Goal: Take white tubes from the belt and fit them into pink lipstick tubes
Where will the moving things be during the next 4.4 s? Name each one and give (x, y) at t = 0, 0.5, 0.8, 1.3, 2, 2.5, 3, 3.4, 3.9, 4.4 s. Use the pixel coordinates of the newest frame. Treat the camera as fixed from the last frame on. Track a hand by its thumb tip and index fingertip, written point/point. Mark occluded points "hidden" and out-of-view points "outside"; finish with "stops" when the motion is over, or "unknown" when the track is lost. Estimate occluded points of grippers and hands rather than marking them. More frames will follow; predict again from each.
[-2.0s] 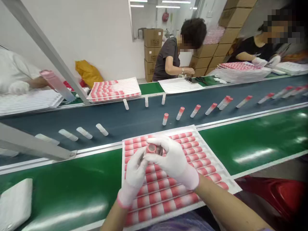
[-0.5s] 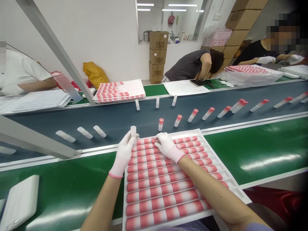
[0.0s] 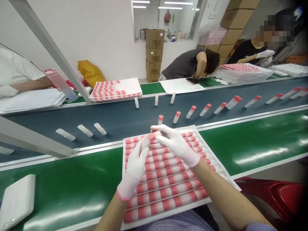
pink lipstick tube: (154, 136) (155, 140) (164, 134) (159, 140) (159, 145) (164, 144) (160, 117) (178, 114) stops
white tube: (145, 143) (149, 151) (146, 148) hidden hidden hidden (158, 123) (175, 119) stops
pink lipstick tube: hidden hidden hidden hidden hidden hidden hidden (154, 142) (155, 136) (157, 142)
white tube: (100, 129) (100, 129) (100, 129) (100, 129) (100, 129) (100, 129) (100, 129) (128, 122) (148, 139) (149, 140)
left hand: (148, 144)/(150, 139) (152, 150)/(156, 149) (147, 147)/(150, 141) (151, 147)/(154, 143) (152, 152)/(154, 147) (153, 153)/(155, 148) (123, 124)/(111, 117) (129, 126)/(129, 121) (150, 143)/(152, 142) (149, 144)/(153, 141)
right hand: (156, 136)/(151, 129) (157, 142)/(150, 131) (165, 135)/(162, 119) (160, 142)/(152, 136) (151, 153)/(152, 149) (149, 156)/(151, 153) (158, 120)/(159, 116) (155, 144)/(154, 144) (157, 134)/(153, 131) (159, 144)/(150, 135)

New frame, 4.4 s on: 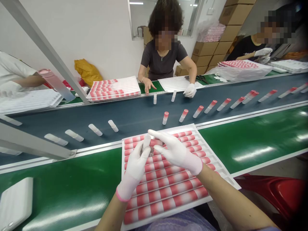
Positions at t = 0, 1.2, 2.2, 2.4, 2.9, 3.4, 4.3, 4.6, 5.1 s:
pink lipstick tube: (156, 142) (154, 147) (178, 112) stops
white tube: (147, 142) hidden (176, 118) stops
pink lipstick tube: hidden hidden (160, 138) (160, 133) (162, 137) (153, 149) (157, 116) stops
white tube: (113, 126) (113, 126) (134, 128) (146, 137) (155, 147) (156, 136) (157, 121) stops
pink lipstick tube: hidden hidden hidden hidden hidden hidden (166, 138) (162, 132) (164, 136)
white tube: (95, 130) (95, 130) (95, 130) (95, 130) (95, 130) (95, 130) (125, 121) (143, 134) (156, 147)
left hand: (148, 145)/(152, 141) (153, 152)/(157, 150) (136, 128)/(138, 125) (147, 140)/(151, 139) (155, 149)/(156, 142) (157, 154)/(153, 148) (129, 124)/(129, 122) (144, 138)/(149, 135) (159, 152)/(161, 149)
right hand: (158, 145)/(149, 135) (152, 153)/(147, 147) (158, 139)/(159, 140) (157, 135)/(156, 131) (161, 141)/(157, 127) (152, 154)/(146, 145) (166, 138)/(168, 142) (161, 134)/(160, 131) (164, 141)/(156, 128)

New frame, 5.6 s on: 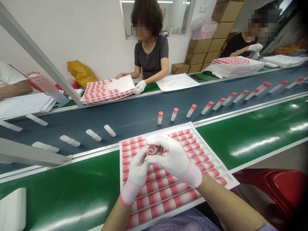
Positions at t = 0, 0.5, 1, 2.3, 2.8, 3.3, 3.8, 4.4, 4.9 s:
pink lipstick tube: (152, 150) (144, 120) (177, 110) stops
white tube: (146, 136) (142, 125) (175, 116) stops
pink lipstick tube: hidden hidden (157, 142) (149, 145) (151, 145) (152, 149) (144, 116) (163, 113) (163, 113)
white tube: (110, 130) (110, 130) (115, 127) hidden hidden hidden (144, 122) (150, 124) (150, 124)
pink lipstick tube: hidden hidden hidden hidden hidden hidden (153, 147) (153, 148) (155, 133)
white tube: (94, 135) (94, 135) (94, 135) (94, 135) (94, 135) (94, 135) (94, 135) (131, 133) (147, 150)
left hand: (153, 155)/(156, 153) (128, 135)/(116, 126) (120, 128)/(119, 125) (152, 152)/(153, 146) (152, 152)/(153, 149) (153, 155)/(156, 152) (126, 130)/(115, 123) (135, 135)/(136, 132) (150, 148)/(157, 144)
right hand: (149, 155)/(146, 149) (144, 123)/(143, 121) (158, 143)/(158, 145) (146, 153)/(145, 148) (147, 156)/(145, 144) (147, 156)/(151, 155) (145, 118)/(145, 116) (156, 147)/(152, 146) (155, 136)/(154, 125)

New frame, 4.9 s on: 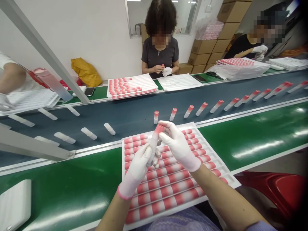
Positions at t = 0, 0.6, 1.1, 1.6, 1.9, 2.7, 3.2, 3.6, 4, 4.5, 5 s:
pink lipstick tube: (159, 130) (158, 139) (154, 144) (153, 146) (149, 115) (182, 109) stops
white tube: (153, 145) (154, 145) (150, 131) (149, 123) (148, 120) (156, 119) stops
pink lipstick tube: hidden hidden hidden hidden hidden (168, 140) (162, 133) (157, 143) (155, 142) (156, 142) (152, 140)
white tube: (110, 129) (110, 129) (110, 129) (110, 129) (110, 129) (140, 135) (155, 143) hidden hidden hidden hidden
left hand: (153, 145)/(160, 142) (157, 150)/(155, 148) (159, 152)/(155, 146) (157, 153)/(155, 145) (132, 131)/(120, 122) (139, 134)/(143, 130) (155, 147)/(159, 151) (154, 150)/(157, 144) (155, 148)/(158, 146) (154, 149)/(157, 147) (154, 150)/(155, 148)
right hand: (159, 133)/(158, 123) (156, 146)/(153, 139) (152, 150)/(151, 147) (151, 152)/(150, 151) (148, 119)/(148, 116) (167, 141)/(166, 141) (163, 138)/(154, 126) (153, 151)/(151, 140) (153, 149)/(150, 143) (151, 150)/(150, 145) (149, 149)/(150, 150)

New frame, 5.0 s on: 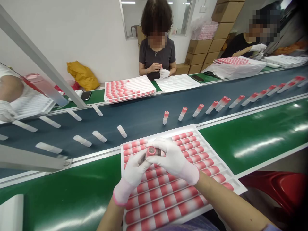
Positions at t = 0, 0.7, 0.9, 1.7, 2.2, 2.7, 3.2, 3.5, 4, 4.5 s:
pink lipstick tube: (152, 151) (183, 116) stops
pink lipstick tube: hidden hidden (166, 157) (173, 169) (162, 166) (161, 169) (152, 119) (167, 120) stops
white tube: (122, 132) (124, 130) (133, 139) (158, 164) (155, 148) (152, 136) (150, 127) (166, 125) stops
pink lipstick tube: hidden hidden hidden hidden hidden hidden hidden (173, 151) (166, 139) (167, 145)
white tube: (100, 136) (100, 136) (100, 136) (100, 136) (100, 136) (100, 136) (100, 136) (123, 129) (154, 157) (164, 165)
left hand: (154, 157)/(155, 155) (129, 131)/(131, 134) (133, 137)/(136, 136) (157, 161)/(161, 164) (155, 161)/(158, 155) (157, 165)/(161, 163) (130, 135)/(119, 127) (128, 131)/(126, 128) (148, 148)/(154, 141) (159, 156)/(163, 153)
right hand: (149, 158)/(151, 159) (162, 147)/(161, 143) (169, 158)/(166, 159) (165, 150)/(156, 136) (155, 163)/(151, 153) (155, 168)/(151, 165) (151, 120)/(150, 117) (159, 134)/(158, 128) (166, 143)/(163, 139) (164, 144)/(157, 132)

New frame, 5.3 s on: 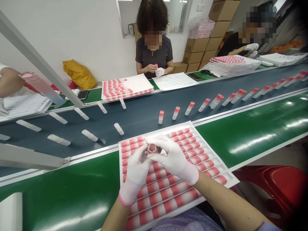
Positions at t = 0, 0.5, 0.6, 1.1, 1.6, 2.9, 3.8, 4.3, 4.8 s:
pink lipstick tube: (152, 149) (144, 117) (148, 119) stops
pink lipstick tube: hidden hidden hidden (154, 141) (153, 144) (143, 119) (148, 120) stops
white tube: (119, 129) (121, 127) (122, 126) (132, 145) (146, 156) (140, 124) (146, 128) stops
pink lipstick tube: hidden hidden hidden hidden hidden (141, 138) (142, 139) (145, 133) (150, 141)
white tube: (90, 135) (90, 135) (90, 135) (90, 135) (90, 135) hidden hidden (124, 168) (138, 161)
left hand: (155, 153)/(154, 145) (127, 128)/(121, 124) (127, 128)/(125, 126) (139, 142)/(143, 140) (153, 153)/(155, 156) unknown
right hand: (149, 153)/(145, 147) (146, 122)/(148, 117) (149, 130)/(149, 125) (157, 145)/(152, 135) (155, 144)/(150, 133) (143, 127)/(145, 124) (144, 142)/(141, 141) (147, 134)/(144, 126) (149, 149)/(144, 137)

